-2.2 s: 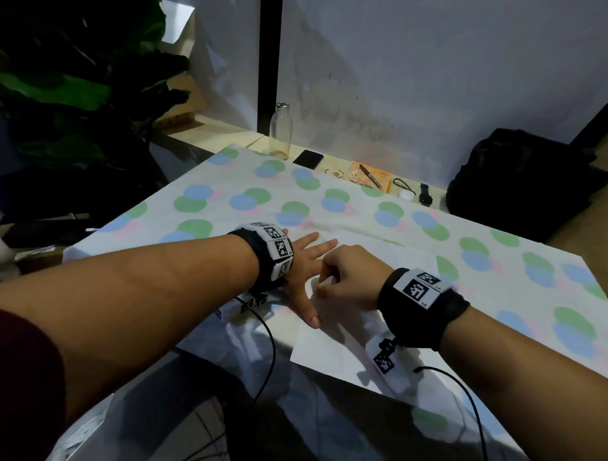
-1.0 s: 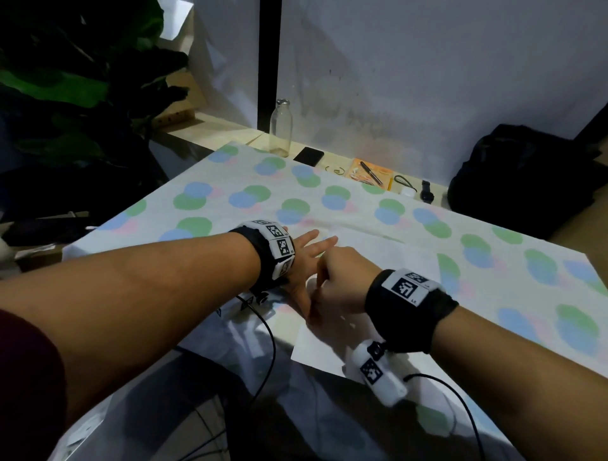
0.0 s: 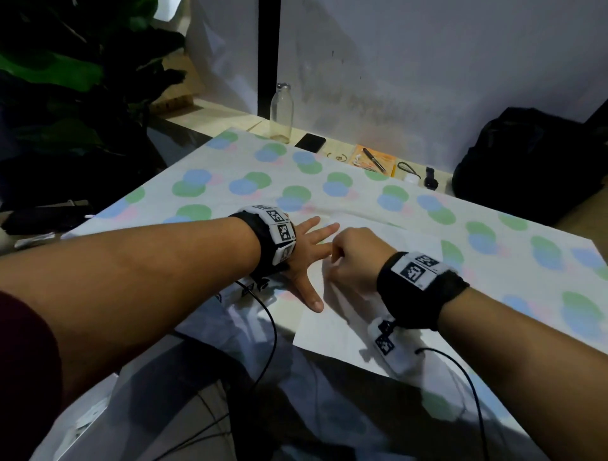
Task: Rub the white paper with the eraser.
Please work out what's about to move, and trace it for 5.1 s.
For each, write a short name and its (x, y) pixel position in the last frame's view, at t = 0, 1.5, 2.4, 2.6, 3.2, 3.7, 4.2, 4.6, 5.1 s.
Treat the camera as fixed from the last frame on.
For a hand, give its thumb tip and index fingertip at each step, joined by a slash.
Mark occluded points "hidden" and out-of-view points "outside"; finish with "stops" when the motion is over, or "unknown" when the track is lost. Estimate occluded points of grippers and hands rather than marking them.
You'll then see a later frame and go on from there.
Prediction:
white paper sheet: (370, 294) (371, 292) (371, 286) (373, 286) (382, 289) stops
small white eraser: hidden hidden hidden (422, 256) hidden hidden hidden hidden (415, 274)
left hand: (316, 309)/(341, 243) (317, 309)/(340, 242) (320, 311)/(345, 238) (320, 310)/(346, 238) (384, 325)/(378, 264) (407, 323)/(401, 267) (403, 298)/(394, 250) (407, 321)/(410, 280) (363, 293)/(374, 236)
right hand: (330, 269)/(339, 270) (333, 261)/(343, 262) (362, 239)/(376, 244) (408, 258)/(418, 261) (419, 269)/(423, 279) stops

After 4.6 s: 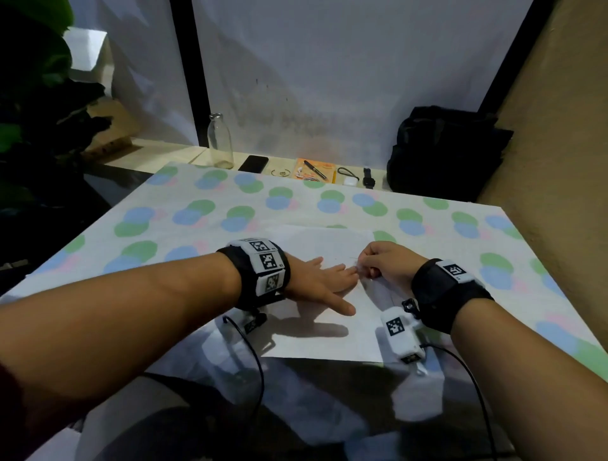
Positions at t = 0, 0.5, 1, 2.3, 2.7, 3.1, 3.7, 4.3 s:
white paper sheet: (320, 285) (320, 285) (317, 289) (309, 279) (314, 283) (314, 288) (309, 284) (310, 278)
small white eraser: hidden (355, 266) (352, 258) hidden hidden hidden (311, 259) hidden
left hand: (350, 309)/(352, 272) (308, 292)/(314, 240) (285, 302)/(285, 244) (293, 316)/(282, 248) (295, 315)/(283, 247) (309, 321)/(276, 266) (286, 311)/(299, 243) (286, 302)/(299, 244)
right hand: (361, 263)/(363, 268) (358, 264)/(361, 269) (358, 257)/(360, 264) (306, 264)/(314, 259) (342, 270)/(357, 272) (353, 278)/(363, 276) (305, 265)/(310, 259) (297, 259)/(306, 260)

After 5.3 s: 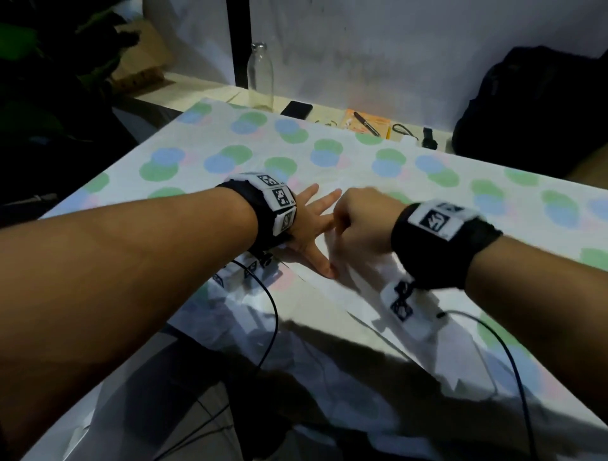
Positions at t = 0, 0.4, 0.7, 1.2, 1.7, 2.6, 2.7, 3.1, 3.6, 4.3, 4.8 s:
white paper sheet: (363, 254) (364, 253) (365, 254) (364, 251) (366, 253) (375, 260) stops
small white eraser: hidden hidden hidden hidden hidden (404, 267) (403, 267) (409, 272) (415, 260) (426, 241) (426, 245)
left hand: (333, 276)/(345, 215) (333, 276)/(347, 217) (331, 277)/(345, 219) (334, 277)/(349, 209) (336, 277)/(349, 210) (347, 272)/(335, 216) (362, 285)/(342, 224) (397, 280)/(376, 215) (397, 273)/(371, 207) (437, 313)/(421, 242) (399, 283)/(399, 222)
right hand: (340, 239)/(347, 240) (337, 248)/(347, 246) (334, 250)/(345, 248) (346, 228)/(355, 229) (347, 231)/(357, 233) (406, 268)/(413, 275) (405, 269)/(413, 275) (408, 270)/(412, 274) (420, 259)/(421, 267) (429, 234)/(427, 251) (429, 238)/(433, 249)

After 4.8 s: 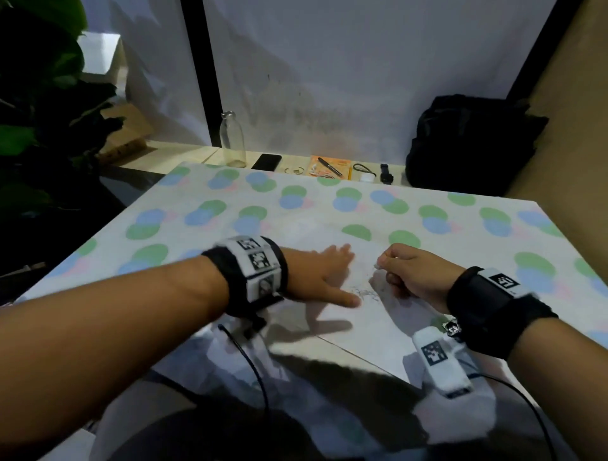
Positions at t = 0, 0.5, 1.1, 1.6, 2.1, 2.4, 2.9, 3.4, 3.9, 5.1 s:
white paper sheet: (339, 283) (339, 283) (334, 295) (340, 282) (338, 288) (337, 289) (338, 289) (337, 288) (336, 288) (342, 297)
small white eraser: (378, 266) (385, 268) (367, 254) (296, 240) (284, 246) (277, 249) hidden hidden hidden hidden
left hand: (356, 302)/(353, 250) (269, 271)/(288, 250) (272, 293)/(286, 251) (265, 296)/(279, 227) (267, 299)/(281, 233) (268, 298)/(281, 231) (267, 300)/(280, 233) (266, 299)/(280, 233) (268, 299)/(281, 231) (282, 321)/(265, 265)
right hand: (380, 260)/(384, 269) (380, 275)/(379, 275) (373, 252)/(369, 255) (296, 247)/(296, 239) (270, 268)/(276, 262) (273, 250)/(282, 249) (267, 269)/(277, 270) (265, 277)/(273, 272) (276, 252)/(283, 255) (299, 274)/(307, 267)

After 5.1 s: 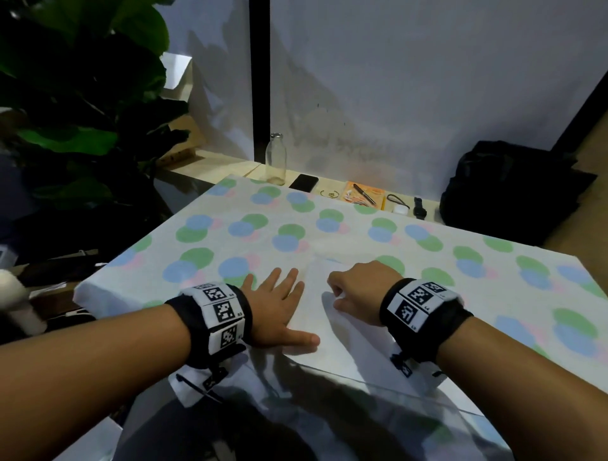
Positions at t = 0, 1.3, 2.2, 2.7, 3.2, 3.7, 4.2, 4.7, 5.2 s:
white paper sheet: (373, 328) (373, 328) (373, 328) (373, 328) (373, 328) (373, 328) (371, 312) stops
small white eraser: hidden hidden (343, 288) (350, 279) (357, 271) (363, 262) (329, 261) stops
left hand: (315, 341)/(301, 283) (309, 287)/(302, 284) (336, 290)/(327, 293) (316, 320)/(326, 283) (379, 397)/(364, 346) (315, 285)/(325, 248) (317, 293)/(325, 253) (316, 302)/(319, 257) (305, 297)/(317, 261)
right hand: (335, 297)/(343, 291) (337, 297)/(345, 294) (345, 299)/(349, 295) (356, 296)/(364, 291) (355, 291)/(363, 288) (356, 267)/(358, 263) (323, 264)/(327, 263) (315, 275)/(320, 274) (324, 262)/(327, 258)

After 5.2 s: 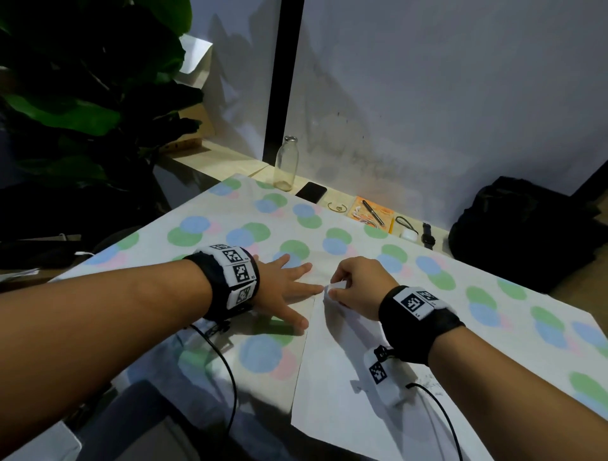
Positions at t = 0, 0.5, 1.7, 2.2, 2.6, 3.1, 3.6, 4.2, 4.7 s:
white paper sheet: (385, 365) (385, 364) (386, 358) (386, 359) (387, 358) (388, 359) (386, 364) (391, 386) (391, 386)
small white eraser: (335, 287) hidden hidden hidden hidden hidden (398, 323) (388, 336) hidden
left hand: (306, 327)/(322, 285) (311, 319)/(319, 291) (312, 334)/(317, 288) (312, 333)/(318, 286) (314, 332)/(323, 284) (313, 334)/(321, 284) (313, 333)/(320, 284) (344, 413)/(352, 362) (364, 394)/(380, 351)
right hand: (330, 289)/(334, 284) (318, 285)/(331, 287) (321, 292)/(329, 292) (321, 290)/(333, 293) (327, 291)/(333, 290) (330, 297)/(334, 297) (378, 321)/(387, 326) (378, 334)/(387, 339) (382, 338)/(394, 340)

